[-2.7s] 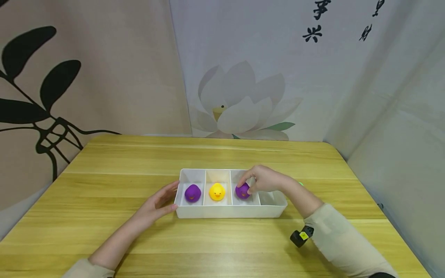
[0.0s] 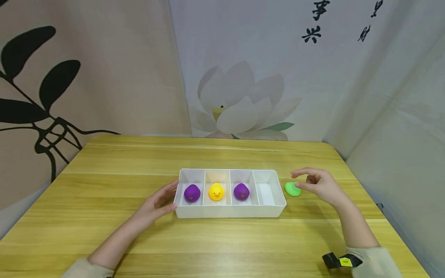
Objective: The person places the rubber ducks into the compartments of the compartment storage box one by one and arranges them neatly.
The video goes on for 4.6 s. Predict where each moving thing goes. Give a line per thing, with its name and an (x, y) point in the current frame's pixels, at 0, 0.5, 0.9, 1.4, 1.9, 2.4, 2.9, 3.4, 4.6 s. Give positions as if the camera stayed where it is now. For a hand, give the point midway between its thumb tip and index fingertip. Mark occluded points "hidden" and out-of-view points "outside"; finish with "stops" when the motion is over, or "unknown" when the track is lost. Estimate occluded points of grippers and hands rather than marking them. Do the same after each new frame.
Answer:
green rubber duck: (293, 189) (293, 189) (293, 189) (294, 190) (294, 191) (294, 187) (294, 184) (293, 180) (280, 182)
right hand: (289, 180) (296, 182) (295, 183) (293, 185) (292, 186) (292, 183) (292, 179) (292, 177) (276, 176)

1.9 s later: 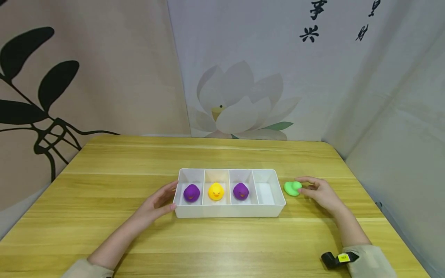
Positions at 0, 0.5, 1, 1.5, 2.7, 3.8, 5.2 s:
green rubber duck: (292, 188) (292, 185) (292, 182) (291, 178) (277, 178) (266, 184) hidden
right hand: (291, 185) (292, 182) (292, 178) (291, 176) (275, 175) (263, 183) unknown

